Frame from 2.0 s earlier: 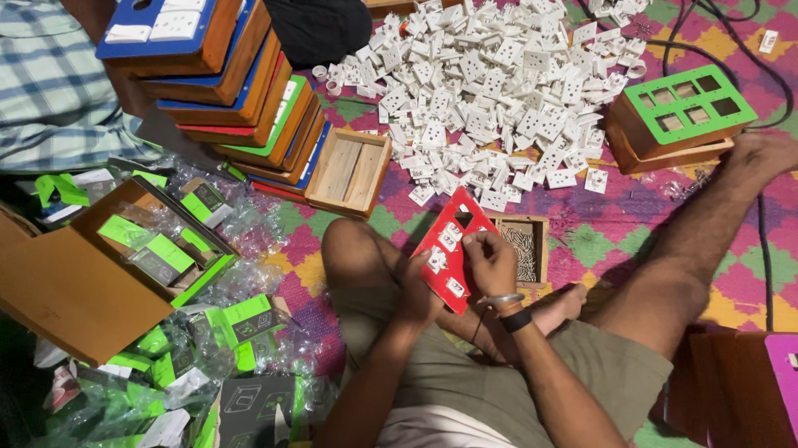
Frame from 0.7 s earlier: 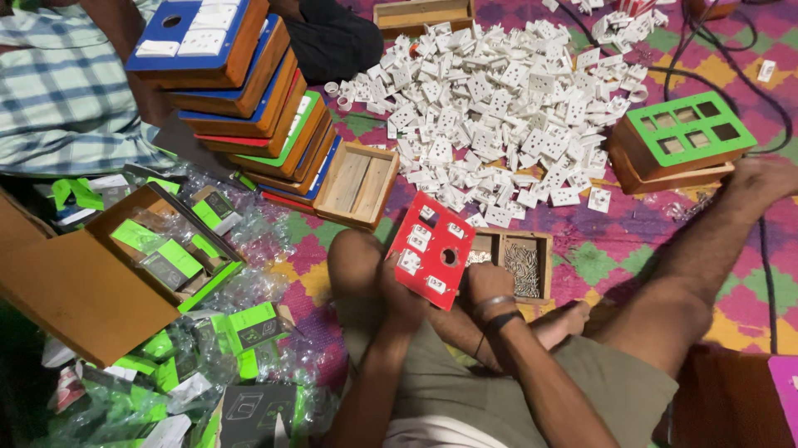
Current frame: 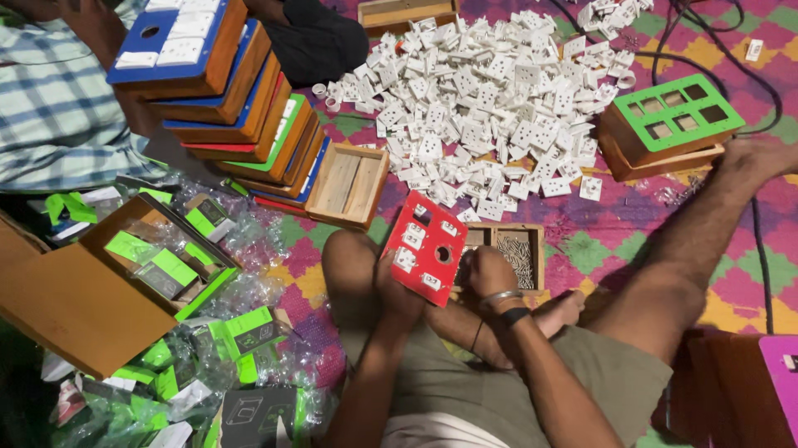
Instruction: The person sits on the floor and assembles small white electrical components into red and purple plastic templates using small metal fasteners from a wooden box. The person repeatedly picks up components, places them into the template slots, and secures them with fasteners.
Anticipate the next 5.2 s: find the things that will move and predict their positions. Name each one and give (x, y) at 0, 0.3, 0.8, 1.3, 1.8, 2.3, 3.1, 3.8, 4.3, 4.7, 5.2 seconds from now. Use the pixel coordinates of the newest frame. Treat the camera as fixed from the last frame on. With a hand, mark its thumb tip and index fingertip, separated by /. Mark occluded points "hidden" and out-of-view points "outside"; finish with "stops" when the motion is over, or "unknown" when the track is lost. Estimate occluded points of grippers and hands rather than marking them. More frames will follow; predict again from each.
red plastic switchboard plate: (426, 248) (441, 251) stops
left hand: (422, 261)/(420, 250) (415, 259)/(438, 252) (414, 258)/(443, 252) (411, 257)/(435, 248) (410, 258)/(436, 246) (422, 265)/(435, 247) (414, 257)/(439, 242) (409, 252)/(436, 239) (412, 256)/(438, 242) (415, 258)/(440, 245) (405, 252)/(433, 236)
right hand: (471, 263)/(477, 259) (449, 248)/(449, 259) (448, 251)/(446, 259) (442, 256)/(447, 253) (442, 256)/(447, 253) (438, 257)/(450, 256) (445, 254)/(454, 257) (444, 259)/(447, 250) (446, 259)/(447, 252) (445, 260)/(448, 254) (465, 246)/(456, 255)

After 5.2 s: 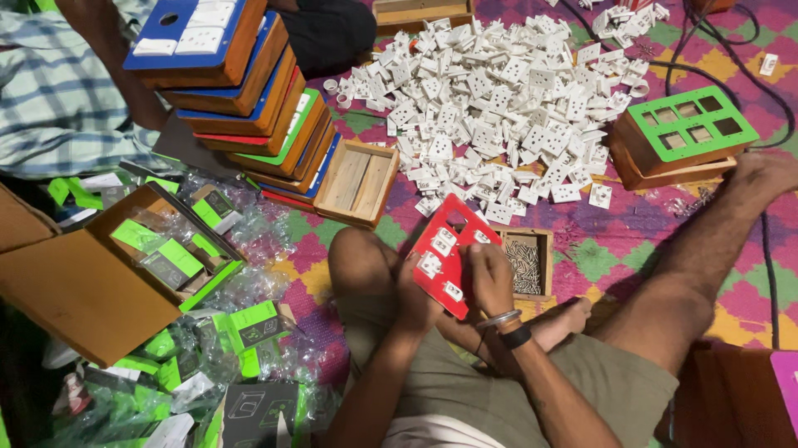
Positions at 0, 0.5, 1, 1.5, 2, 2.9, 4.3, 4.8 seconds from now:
red plastic switchboard plate: (451, 254) (446, 251) (427, 245) (451, 253) (469, 276) (466, 277) (432, 251) (452, 259)
left hand: (416, 252)/(445, 238) (410, 250)/(440, 233) (391, 248)/(411, 236) (415, 255)/(436, 241) (445, 270)/(466, 265) (448, 269)/(464, 261) (388, 247)/(415, 232) (415, 250)/(440, 238)
right hand: (477, 249)/(467, 258) (467, 271)/(451, 262) (471, 284)/(477, 280) (491, 246)/(491, 247) (485, 250)/(485, 247) (487, 245)/(495, 248) (476, 279)/(476, 276) (500, 252)/(505, 248)

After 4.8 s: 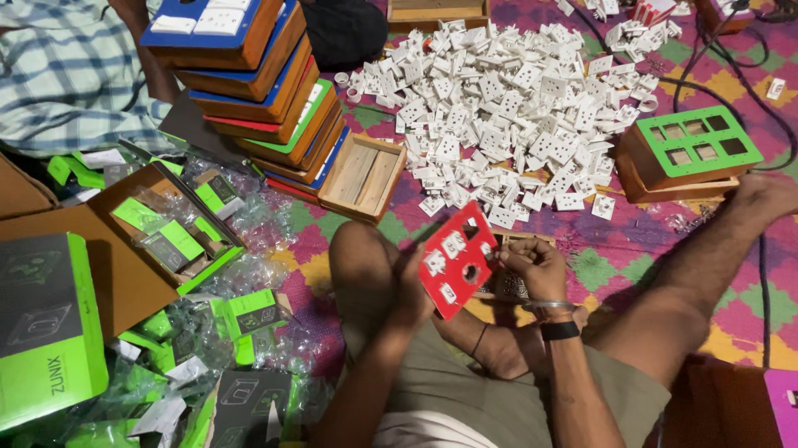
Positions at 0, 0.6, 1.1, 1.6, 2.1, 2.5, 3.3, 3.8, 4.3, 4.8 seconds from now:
red plastic switchboard plate: (456, 259) (468, 273) (466, 273) (465, 272) (469, 276) (471, 276) (474, 256) (473, 263) (478, 267) (479, 266)
left hand: (420, 247)/(445, 237) (448, 257)/(461, 255) (444, 255)/(462, 251) (443, 255)/(463, 251) (452, 260)/(465, 261) (453, 262)/(467, 261) (414, 241)/(440, 230) (415, 242)/(443, 234) (423, 244)/(456, 239) (426, 243)/(458, 239)
right hand: (504, 255)/(509, 251) (481, 256)/(497, 255) (475, 254)/(478, 251) (470, 256)/(475, 253) (487, 249)/(499, 248) (496, 247)/(507, 247) (547, 259)/(539, 268) outside outside outside

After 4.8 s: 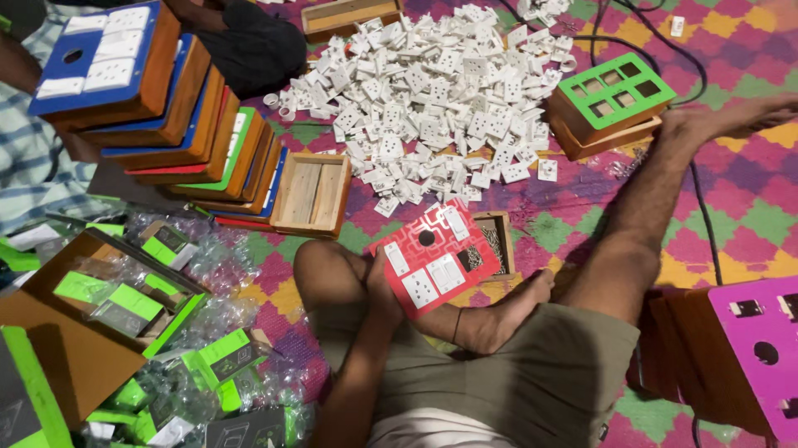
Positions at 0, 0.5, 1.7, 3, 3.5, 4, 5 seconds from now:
red plastic switchboard plate: (435, 258) (435, 256) (417, 244) (429, 254) (391, 244) (419, 245) (416, 241)
white five-pin socket: hidden hidden hidden (462, 258) (426, 232) (453, 237) (453, 236)
left hand: (379, 247)/(410, 236) (381, 246)/(410, 236) (356, 248)/(386, 232) (375, 248)/(406, 239) (334, 251)/(369, 226) (361, 247)/(394, 225) (367, 240)/(392, 224)
right hand: outside outside (601, 72)/(641, 63) (468, 260)/(471, 250) (479, 254)/(480, 249) (499, 243)/(495, 242) (505, 232)/(493, 230)

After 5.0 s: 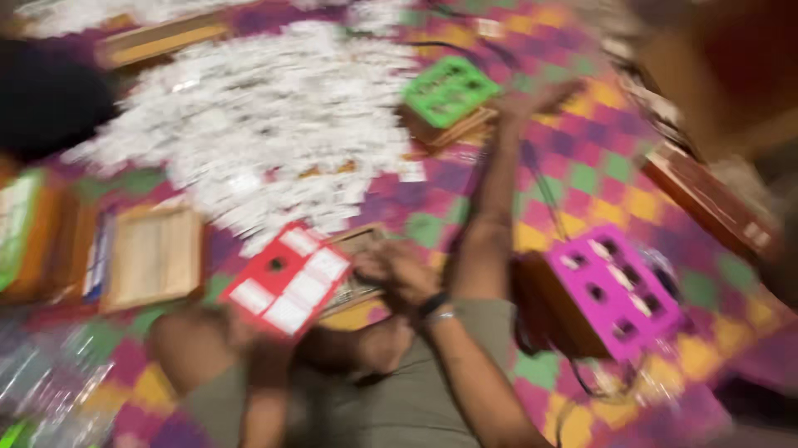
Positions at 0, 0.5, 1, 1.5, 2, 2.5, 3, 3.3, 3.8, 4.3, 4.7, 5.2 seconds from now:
red plastic switchboard plate: (288, 281) (290, 281) (291, 282) (286, 284) (299, 281) (280, 283) (286, 289) (286, 291) (315, 287) (312, 287) stops
white five-pin socket: (327, 265) (329, 265) (326, 268) (321, 267) (333, 267) (313, 265) (316, 276) (316, 278) (350, 283) stops
left hand: (227, 298)/(257, 270) (230, 296)/(254, 267) (226, 298)/(263, 266) (220, 301)/(259, 267) (227, 299)/(266, 266) (212, 307)/(247, 269) (213, 306)/(247, 270) (216, 306)/(251, 271) (251, 291)/(289, 270) (248, 294)/(287, 272) (250, 295)/(290, 272) (243, 296)/(277, 272)
right hand: (374, 248)/(363, 249) (365, 261)/(358, 260) (349, 272)/(347, 269) (340, 276)/(341, 269) (346, 275)/(359, 251) (365, 280)/(362, 271) (362, 282)/(364, 275) (368, 260)/(368, 251) (358, 268)/(353, 266) (348, 269)/(349, 265) (344, 273)/(352, 268) (346, 269)/(348, 260)

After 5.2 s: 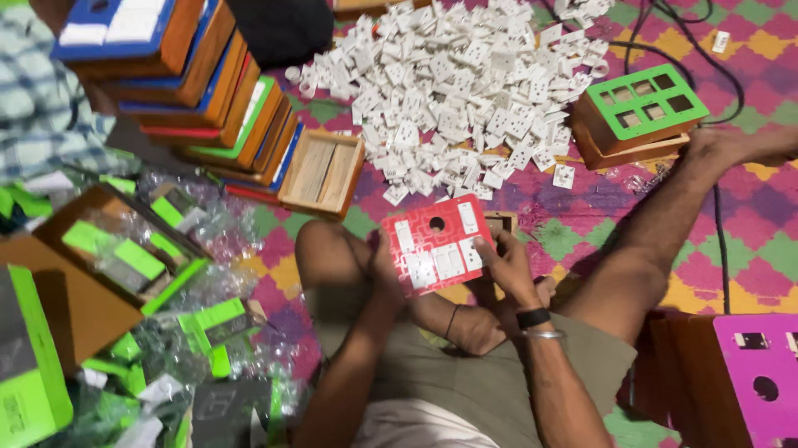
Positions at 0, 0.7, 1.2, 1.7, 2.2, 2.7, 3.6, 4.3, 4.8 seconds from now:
red plastic switchboard plate: (438, 244) (455, 273) (428, 272) (400, 241) (403, 252) (417, 260) (419, 272) (416, 265) (414, 265)
white five-pin socket: (473, 253) (437, 242) (408, 233) (379, 208) (385, 220) (408, 227) (415, 235) (408, 230) (406, 231)
left hand: (383, 229)/(416, 220) (451, 306)/(461, 255) (386, 284)/(403, 249) (356, 254)/(377, 229) (365, 257)/(382, 232) (384, 262)/(399, 233) (391, 269)/(405, 235) (383, 265)/(401, 232) (384, 265)/(400, 232)
right hand: (479, 241)/(482, 234) (480, 229)/(477, 234) (453, 183)/(452, 183) (436, 263)/(444, 262) (443, 254)/(443, 252) (447, 239)/(447, 236) (431, 238)/(432, 238) (436, 246)/(429, 236) (436, 246)/(430, 239)

